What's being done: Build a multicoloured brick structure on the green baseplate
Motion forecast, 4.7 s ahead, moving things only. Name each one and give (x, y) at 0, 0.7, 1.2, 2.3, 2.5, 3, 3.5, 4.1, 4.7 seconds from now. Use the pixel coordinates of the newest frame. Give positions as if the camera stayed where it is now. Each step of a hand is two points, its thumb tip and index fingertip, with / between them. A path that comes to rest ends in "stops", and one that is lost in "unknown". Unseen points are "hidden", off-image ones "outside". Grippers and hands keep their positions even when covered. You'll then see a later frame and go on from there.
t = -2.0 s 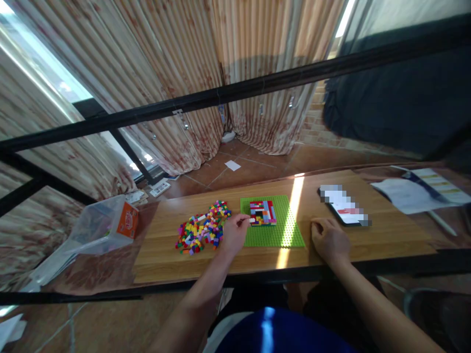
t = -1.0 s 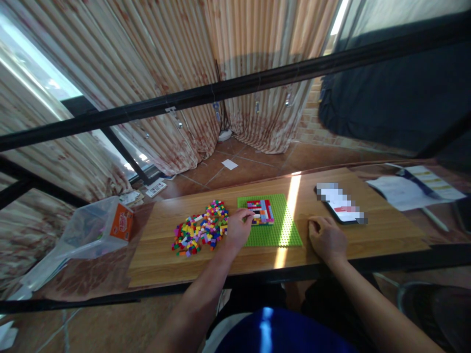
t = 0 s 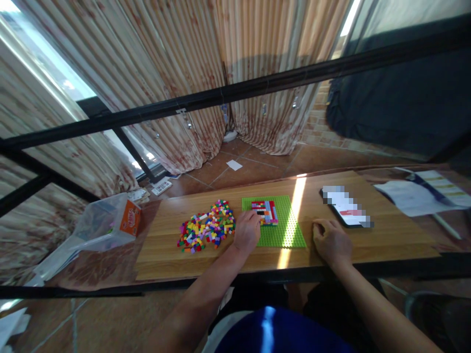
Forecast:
left hand: (258, 220)/(262, 223) (218, 239)/(223, 233) (216, 246)/(219, 239) (219, 244)/(221, 238) (218, 243)/(221, 237) (221, 248)/(223, 237) (217, 243)/(219, 233) (227, 246)/(231, 242) (225, 248)/(230, 244)

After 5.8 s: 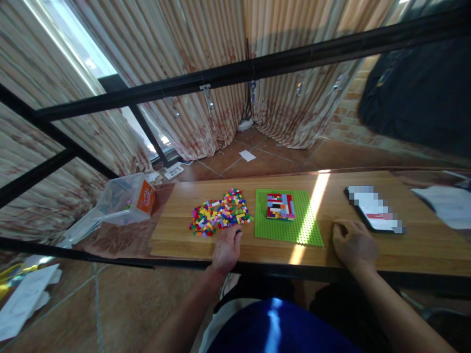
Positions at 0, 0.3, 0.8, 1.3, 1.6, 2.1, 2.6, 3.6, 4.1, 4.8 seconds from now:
small dark blue brick: (238, 232) hidden hidden hidden hidden hidden (241, 233) (262, 210) (268, 205) hidden
left hand: (239, 234)/(242, 229) (242, 236)/(246, 232) (244, 237)/(247, 234) (244, 236)/(246, 234) (244, 236)/(247, 234) (243, 236)/(246, 232) (242, 235)/(244, 232) (261, 212)/(266, 211) (266, 206)/(271, 204) (265, 210)/(272, 204)

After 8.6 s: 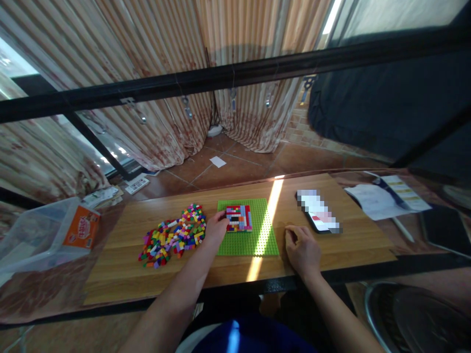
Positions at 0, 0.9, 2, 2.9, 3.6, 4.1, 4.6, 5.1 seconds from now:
small green brick: hidden (205, 240) hidden (225, 225) (228, 225) (227, 219) stops
left hand: (229, 220)/(232, 212) (199, 246)/(201, 236) (211, 239)/(214, 238) (223, 229)/(227, 227) (231, 229)/(229, 224) (226, 222)/(229, 220) stops

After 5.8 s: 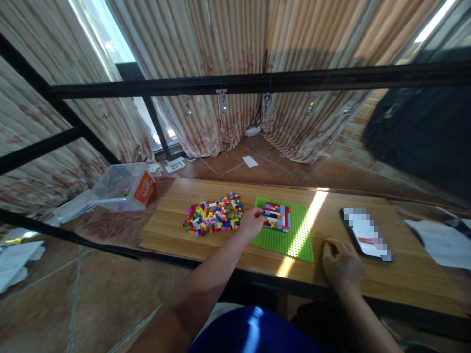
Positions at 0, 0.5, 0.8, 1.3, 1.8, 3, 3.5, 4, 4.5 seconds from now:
left hand: (262, 218)/(266, 214) (263, 219)/(266, 215) (264, 219)/(267, 216) (264, 219)/(267, 216) (265, 218)/(267, 216) (270, 211)/(267, 212) (268, 218)/(265, 220) (219, 227)/(222, 219) (228, 225)/(231, 225)

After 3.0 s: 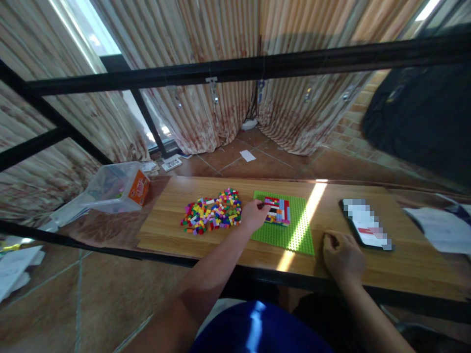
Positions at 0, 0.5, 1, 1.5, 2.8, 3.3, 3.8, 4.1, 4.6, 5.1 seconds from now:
left hand: (269, 206)/(266, 207) (267, 213)/(264, 215) (217, 225)/(220, 217) (226, 222)/(230, 222) (276, 226)/(275, 227) (277, 225)/(275, 227) (273, 224)/(275, 226) (273, 227)/(276, 229) (275, 227)/(276, 232) (260, 234)/(265, 227)

